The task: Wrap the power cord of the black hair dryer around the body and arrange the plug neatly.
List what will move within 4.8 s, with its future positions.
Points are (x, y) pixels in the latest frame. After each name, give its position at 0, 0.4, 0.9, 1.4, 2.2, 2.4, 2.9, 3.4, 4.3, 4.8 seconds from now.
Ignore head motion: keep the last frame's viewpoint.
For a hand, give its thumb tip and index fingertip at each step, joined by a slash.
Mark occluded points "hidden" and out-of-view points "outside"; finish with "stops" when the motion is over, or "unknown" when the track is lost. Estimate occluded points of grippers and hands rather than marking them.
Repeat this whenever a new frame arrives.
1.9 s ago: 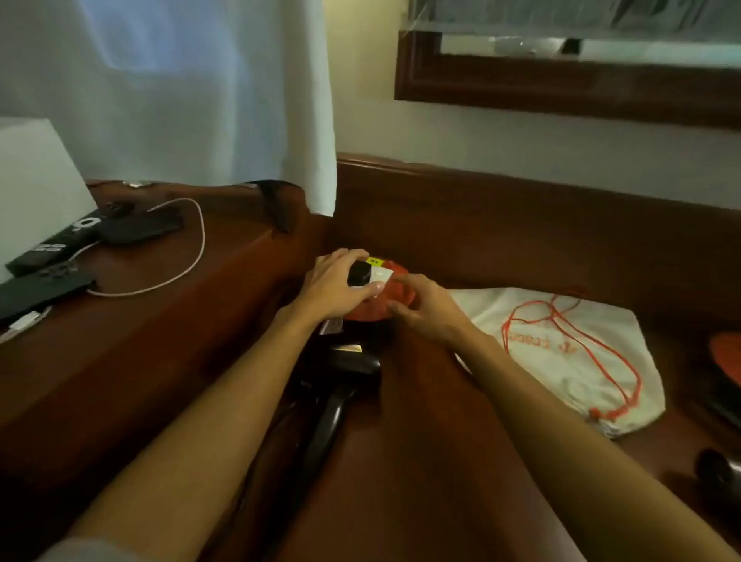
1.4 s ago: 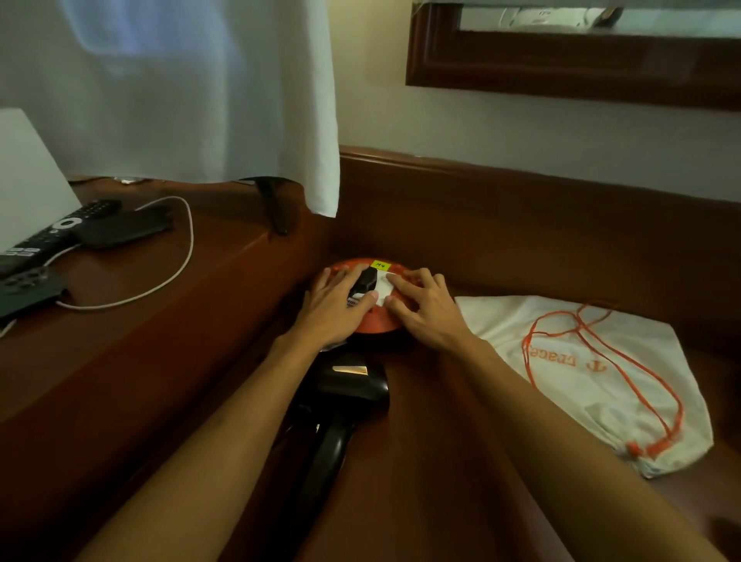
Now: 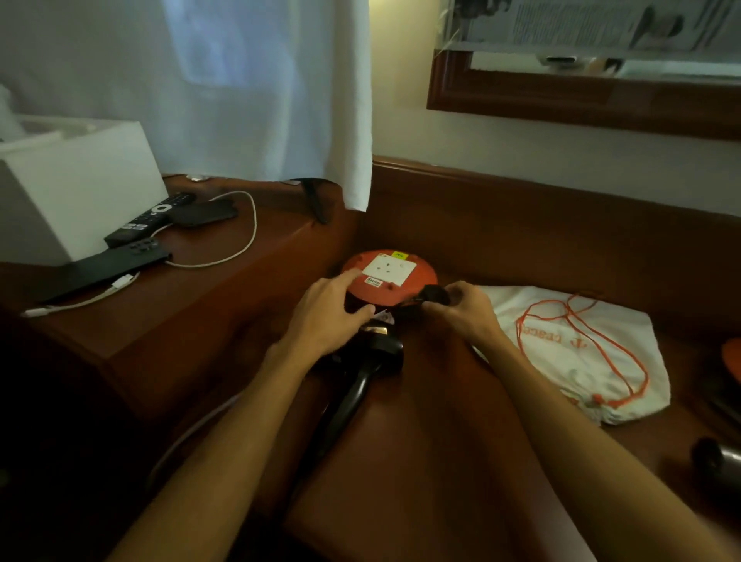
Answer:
black hair dryer with cord: (366, 359) (361, 357) (442, 339) (574, 291) (587, 269) (552, 299) (511, 367) (466, 410) (449, 393) (441, 393)
left hand: (374, 309)/(358, 268) (373, 419)/(346, 377) (450, 426)/(416, 341) (528, 410)/(528, 404) (523, 504)/(510, 520) (533, 445)/(521, 449) (539, 404)/(557, 355) (505, 463)/(499, 417) (496, 382)/(486, 386) (460, 365)/(463, 374)
right hand: (425, 305)/(441, 293) (422, 354)/(445, 329) (452, 399)/(410, 396) (583, 330)/(541, 320) (587, 325)/(608, 286) (564, 356)/(568, 320) (547, 420)/(532, 397) (536, 445)/(514, 423) (451, 465)/(446, 477) (536, 462)/(541, 483)

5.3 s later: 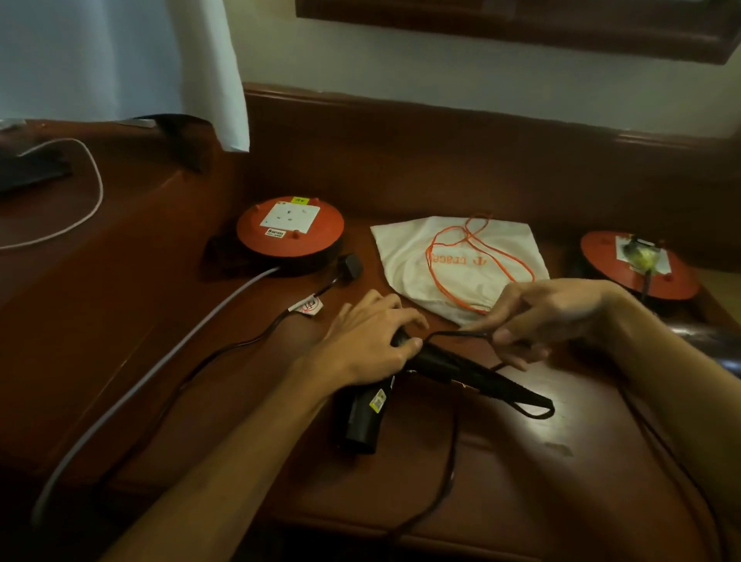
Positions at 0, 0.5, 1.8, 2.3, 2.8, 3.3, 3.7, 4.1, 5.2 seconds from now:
black hair dryer with cord: (394, 366) (391, 365) (336, 366) (338, 375) (329, 373) (316, 371) (329, 372) stops
left hand: (424, 336)/(430, 322) (414, 328)/(423, 322) (348, 328)/(365, 316) (351, 333)/(370, 319) (347, 329)/(368, 329) (349, 354)/(348, 329) (363, 366)/(358, 317) (360, 344)/(365, 318) (371, 377)/(360, 316)
right hand: (489, 334)/(469, 347) (494, 341)/(479, 353) (372, 308)/(405, 310) (419, 315)/(430, 319) (368, 413)/(385, 432) (387, 365)/(378, 363) (364, 314)/(388, 325) (386, 318)/(413, 324) (374, 333)/(403, 337)

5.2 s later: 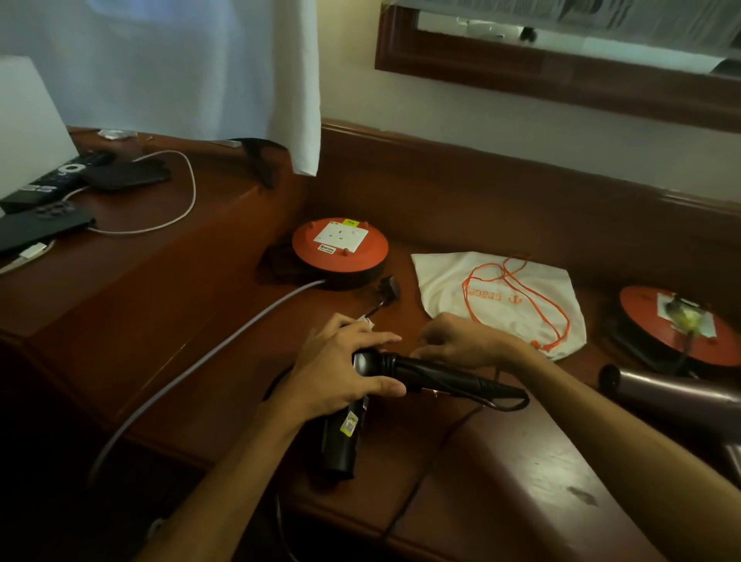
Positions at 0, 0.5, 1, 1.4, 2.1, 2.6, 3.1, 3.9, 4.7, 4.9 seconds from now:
black hair dryer with cord: (368, 380) (378, 390) (371, 381) (369, 378) (367, 366) (373, 384) (378, 404) (359, 397) (341, 414) (346, 431)
left hand: (406, 390)/(401, 333) (419, 379)/(417, 350) (401, 366)/(401, 339) (401, 364)/(405, 339) (401, 343)/(398, 326) (412, 376)/(395, 311) (433, 393)/(425, 361) (413, 367)/(395, 349) (385, 381)/(382, 357) (401, 385)/(413, 360)
right hand: (410, 352)/(437, 359) (431, 362)/(437, 377) (447, 433)/(431, 433) (500, 370)/(502, 380) (427, 411)/(412, 394) (411, 341)/(433, 349) (429, 362)/(428, 372) (515, 376)/(527, 398) (424, 536)/(448, 538) (400, 528)/(431, 535)

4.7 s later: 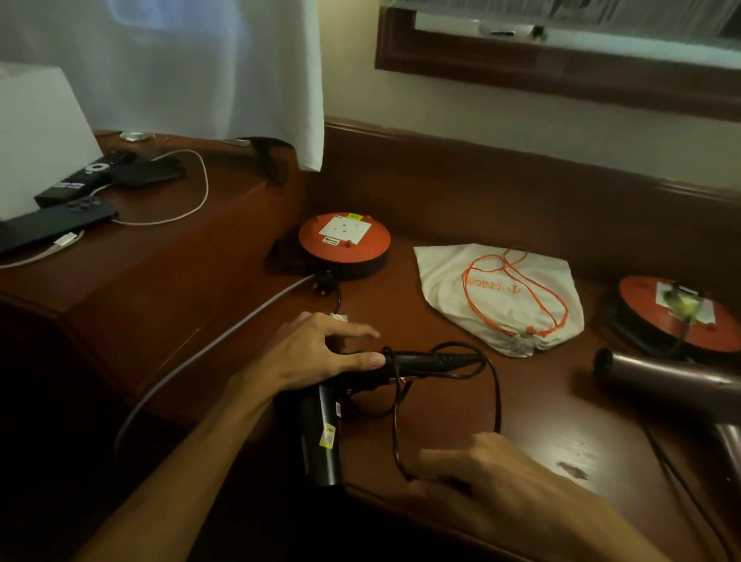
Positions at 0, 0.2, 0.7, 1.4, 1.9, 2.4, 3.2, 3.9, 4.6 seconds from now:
black hair dryer with cord: (338, 385) (343, 400) (346, 423) (344, 424) (355, 406) (353, 402) (353, 421) (341, 396) (328, 417)
left hand: (381, 357)/(379, 336) (396, 361)/(408, 340) (407, 384)/(395, 378) (410, 423)/(396, 394) (406, 394)/(411, 371) (394, 385)/(397, 362) (417, 411)/(420, 384) (383, 370)/(386, 352) (364, 381)/(364, 372)
right hand: (410, 487)/(433, 491) (389, 482)/(417, 489) (402, 427)/(438, 453) (398, 385)/(401, 403) (416, 405)/(396, 370) (433, 448)/(445, 475) (422, 387)/(421, 397) (425, 427)/(401, 427) (454, 414)/(435, 429)

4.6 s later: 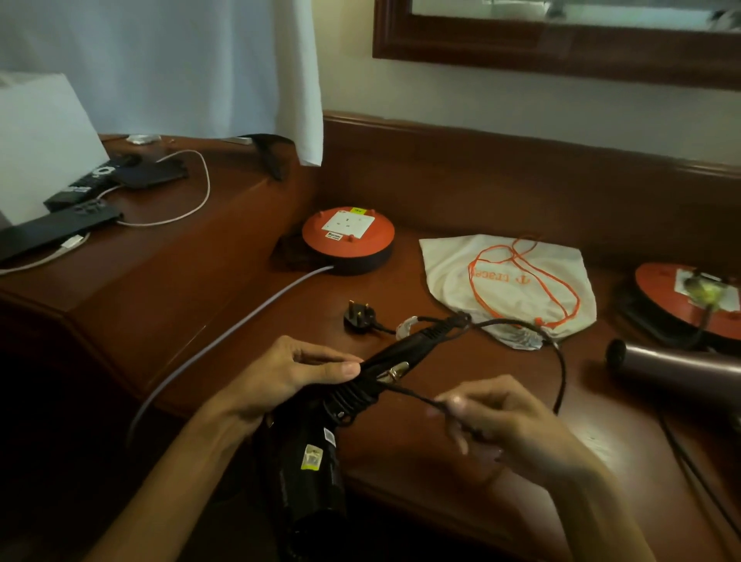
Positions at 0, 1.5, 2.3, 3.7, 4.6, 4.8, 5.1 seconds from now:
black hair dryer with cord: (324, 411) (344, 375) (354, 408) (334, 373) (336, 391) (333, 384) (325, 372)
left hand: (360, 376)/(363, 366) (375, 339)/(382, 330) (407, 361)/(409, 337) (382, 338)/(381, 316) (406, 372)/(403, 310) (395, 351)/(392, 317) (380, 337)/(379, 312)
right hand: (451, 408)/(433, 424) (434, 411)/(421, 421) (398, 332)/(417, 346) (422, 370)/(383, 335) (390, 339)/(404, 354) (393, 331)/(397, 346) (395, 355)/(386, 356)

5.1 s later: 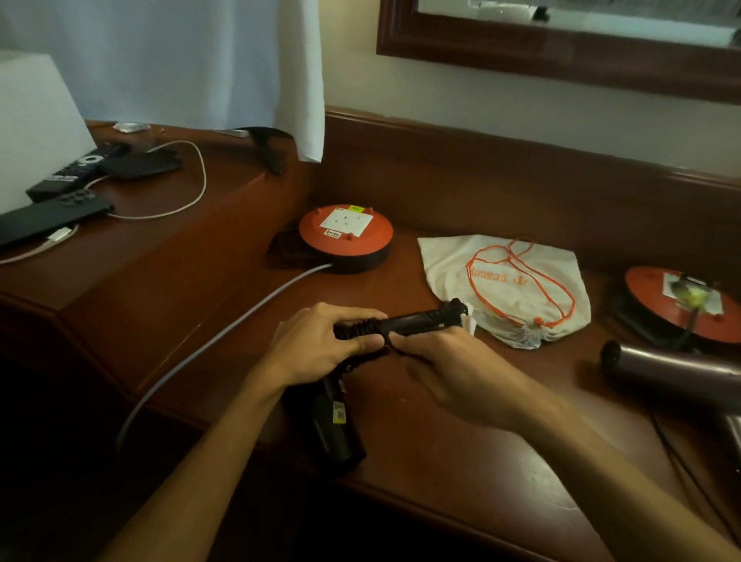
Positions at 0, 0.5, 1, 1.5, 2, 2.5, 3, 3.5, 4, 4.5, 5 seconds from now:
black hair dryer with cord: (331, 373) (334, 367) (330, 382) (346, 405) (346, 384) (345, 367) (344, 355) (346, 360) (349, 359) (353, 360) (370, 364)
left hand: (388, 338)/(384, 312) (388, 324)/(383, 302) (395, 372)/(393, 340) (429, 386)/(421, 343) (411, 338)/(401, 312) (424, 335)/(399, 322) (409, 311)/(389, 303) (412, 322)/(393, 301) (417, 323)/(395, 304) (418, 322)/(391, 293) (430, 320)/(402, 297)
right hand: (404, 356)/(394, 357) (405, 366)/(392, 356) (426, 360)/(422, 370) (418, 364)/(422, 371) (428, 360)/(416, 352) (463, 358)/(455, 349) (456, 335)/(456, 316) (446, 318)/(437, 317) (459, 314)/(458, 305) (445, 321)/(440, 314) (456, 302)/(456, 305)

